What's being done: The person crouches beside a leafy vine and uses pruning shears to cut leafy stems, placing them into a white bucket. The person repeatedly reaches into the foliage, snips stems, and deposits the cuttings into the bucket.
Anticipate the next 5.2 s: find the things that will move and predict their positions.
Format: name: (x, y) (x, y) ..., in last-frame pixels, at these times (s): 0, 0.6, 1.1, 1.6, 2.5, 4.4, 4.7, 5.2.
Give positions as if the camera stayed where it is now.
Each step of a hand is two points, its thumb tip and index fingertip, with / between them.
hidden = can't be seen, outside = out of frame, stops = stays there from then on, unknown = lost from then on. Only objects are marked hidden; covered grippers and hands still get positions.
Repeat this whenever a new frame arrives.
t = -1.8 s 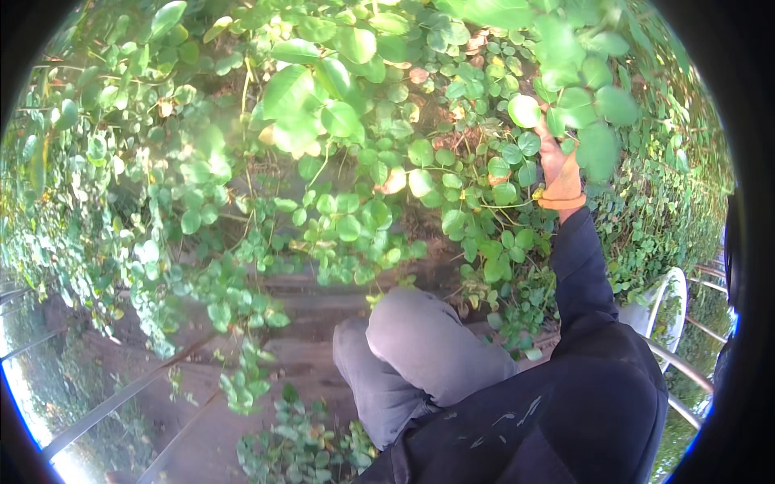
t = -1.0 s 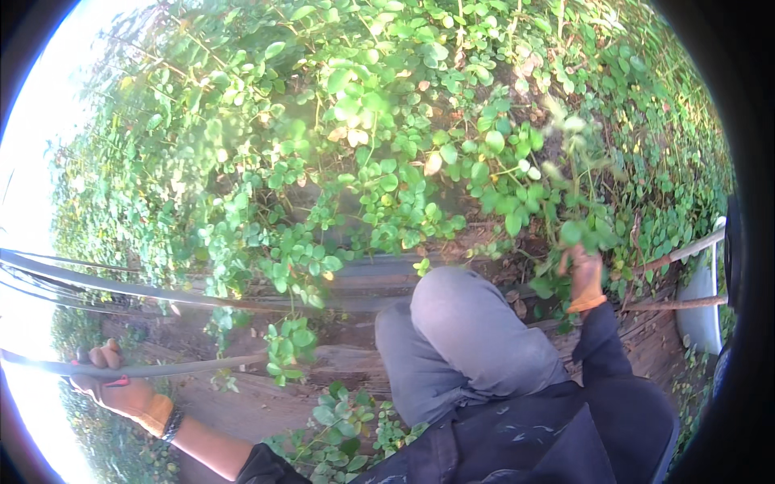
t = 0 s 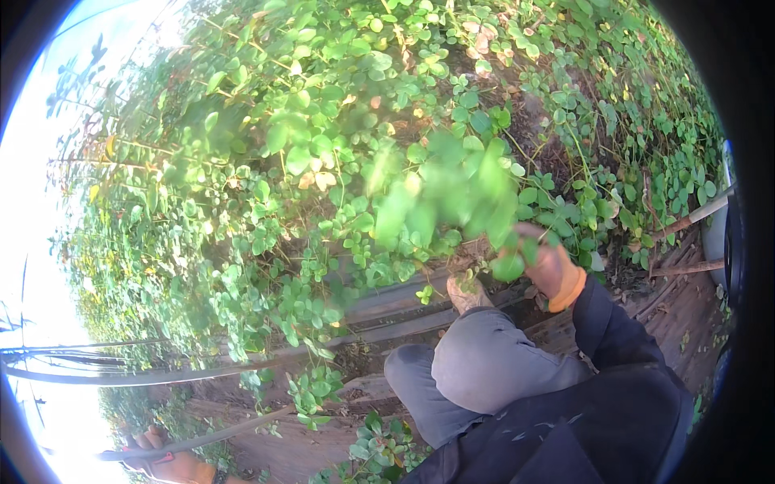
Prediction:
bunch of leafy stems: (460, 200) (506, 45) (472, 69) (554, 68) (376, 89) (352, 260) (438, 242) (575, 105)
left hand: (145, 428)/(129, 431) (139, 415)/(122, 419) (143, 434)/(128, 438) (146, 445)/(136, 444) (143, 449)/(132, 449) (150, 440)/(129, 442) (145, 437)/(131, 440) (135, 453)/(130, 440)
right hand: (507, 253)/(496, 246) (486, 89)/(479, 79) (489, 121)/(484, 119) (582, 134)/(571, 129) (419, 100)/(408, 103) (391, 303)/(384, 309) (461, 288)/(448, 297) (541, 124)/(519, 123)

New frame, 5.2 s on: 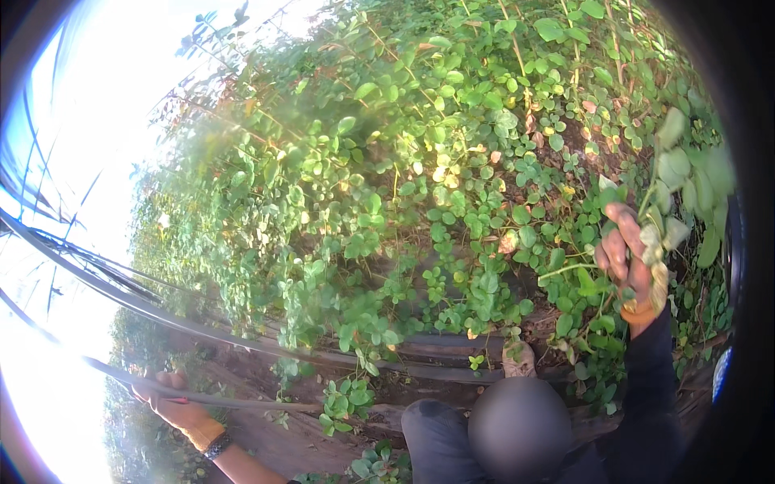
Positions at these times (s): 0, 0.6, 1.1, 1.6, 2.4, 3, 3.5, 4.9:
bunch of leafy stems: (660, 206) (495, 72) (496, 87) (501, 89) (530, 99) (598, 211) (380, 263) (521, 64)
left hand: (146, 383)/(146, 369) (146, 382)/(142, 373) (162, 368)/(141, 354) (179, 375)/(131, 360) (159, 384)/(130, 380) (164, 374)/(149, 367) (169, 374)/(158, 368) (160, 374)/(165, 380)
right hand: (630, 217)/(613, 212) (491, 117)/(494, 113) (493, 117)/(493, 108) (503, 124)/(500, 113) (518, 120)/(510, 121) (568, 292)/(555, 281) (440, 267)/(432, 251) (500, 108)/(496, 102)

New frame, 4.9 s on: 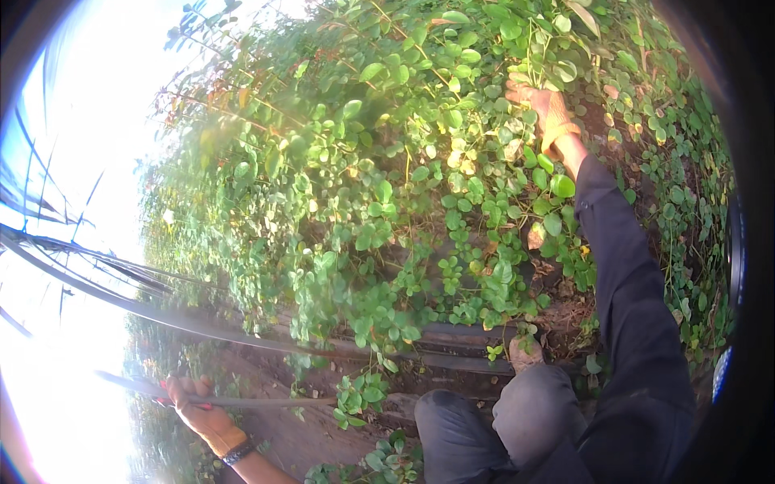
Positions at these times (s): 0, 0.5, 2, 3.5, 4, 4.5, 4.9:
bunch of leafy stems: (539, 42) (451, 57) (370, 255) (335, 246) (322, 169) (364, 259) (375, 368)
left hand: (172, 380)/(177, 384) (166, 383)/(173, 384) (172, 376)/(172, 369) (176, 383)/(176, 372) (176, 394)/(178, 381) stops
right hand: (518, 89)/(512, 81) (467, 82)/(468, 78) (414, 221)/(404, 212) (381, 211)/(376, 210) (360, 190)/(349, 179) (398, 287)/(389, 277) (404, 338)/(388, 329)

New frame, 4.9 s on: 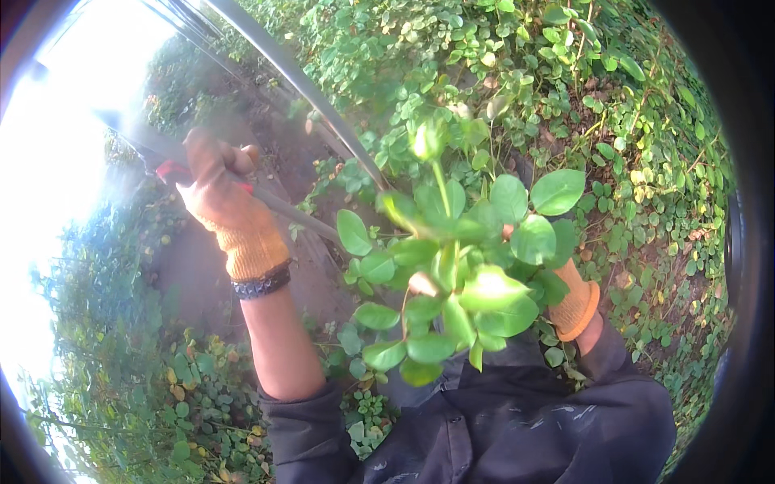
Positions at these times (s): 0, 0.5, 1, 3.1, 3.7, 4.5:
bunch of leafy stems: (460, 266) (428, 310) (434, 97) (316, 121) (327, 141) (235, 88)
left hand: (204, 130)/(207, 138) (200, 132)/(213, 133) (200, 138)/(208, 134) (168, 181)/(205, 182) (165, 178)/(195, 184) (198, 167)/(208, 169)
right hand: (516, 267)/(501, 241) (494, 280)/(471, 255) (513, 97)/(506, 90) (347, 149)/(345, 150) (345, 177)/(348, 185) (295, 94)/(290, 92)

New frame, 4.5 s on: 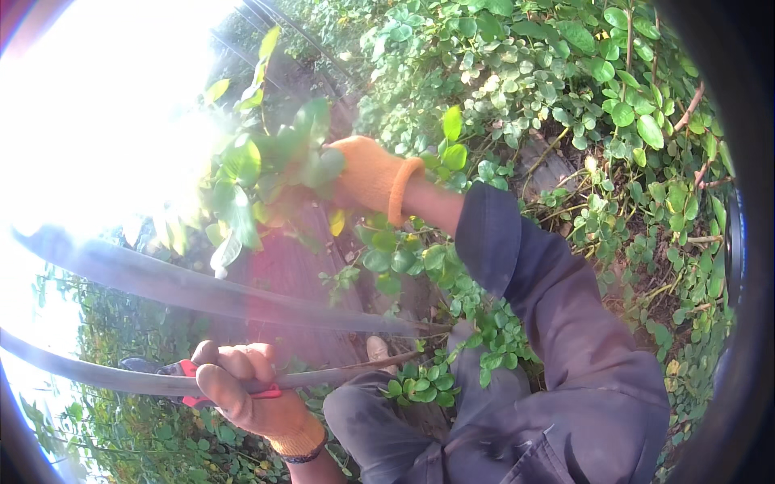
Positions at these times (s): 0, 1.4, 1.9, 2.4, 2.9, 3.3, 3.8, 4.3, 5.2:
red-handled pruning shears: (189, 381) hidden (199, 388) (200, 381) (198, 386) (195, 387) (195, 435) (527, 165) (541, 138)
bunch of leafy stems: (260, 169) (424, 110) (473, 69) (509, 90) (539, 73) (319, 272) (589, 116) (638, 147) (639, 237)
left hand: (213, 366)/(225, 358) (211, 328)/(216, 312) (205, 370)/(217, 340) (241, 357)/(249, 366) (208, 367)/(220, 335) (205, 368)/(217, 337) (192, 418)/(194, 389) (543, 162)/(551, 165) (540, 129)/(549, 130)
right hand: (338, 185)/(333, 178) (466, 139)/(468, 139) (499, 95)/(502, 94) (555, 122)/(558, 116) (508, 150)/(506, 138) (380, 247)/(376, 237) (585, 147)/(557, 139) (630, 186)/(605, 161) (643, 243)/(628, 224)

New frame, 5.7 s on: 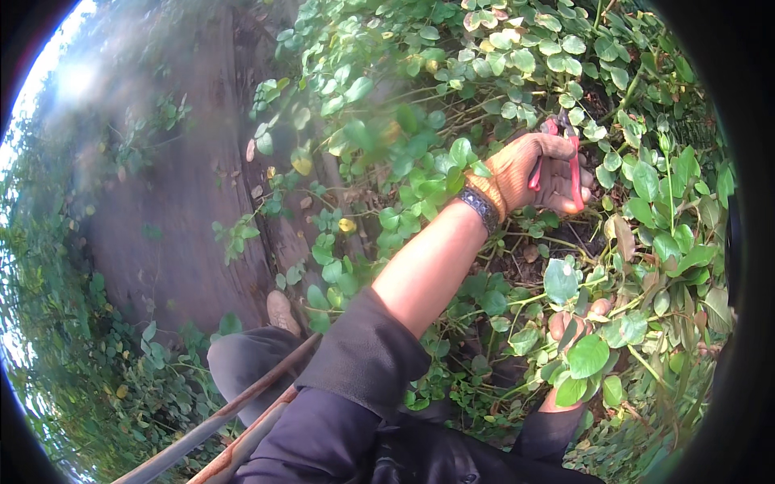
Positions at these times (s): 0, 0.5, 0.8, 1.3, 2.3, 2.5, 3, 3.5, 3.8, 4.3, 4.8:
red-handled pruning shears: (559, 151) (561, 138) (567, 140) (578, 161) (537, 125) (524, 122) (524, 117) (546, 95) (554, 93) (517, 92) (424, 290)
bunch of leafy stems: (618, 315) (614, 309) (615, 307) (623, 310) (602, 309) (596, 308) (604, 294) (612, 293) (614, 292) (601, 295) (470, 2)
left hand: (565, 144)/(576, 156) (571, 124)/(581, 136) (579, 136)/(587, 144) (588, 162)/(595, 169) (542, 165)/(563, 131) (518, 160)/(542, 126) (537, 120)/(524, 131) (534, 105)/(511, 95) (531, 96)/(517, 92) (512, 116)/(500, 113) (435, 308)/(426, 293)
right hand: (616, 327)/(609, 298) (616, 331)/(609, 306) (614, 327)/(606, 305) (608, 316)/(598, 299) (600, 302)/(587, 302) (587, 292)/(580, 300) (588, 277)/(584, 283) (579, 282)/(580, 293) (586, 282)/(583, 290) (578, 291)/(571, 282) (505, 106)/(508, 82)

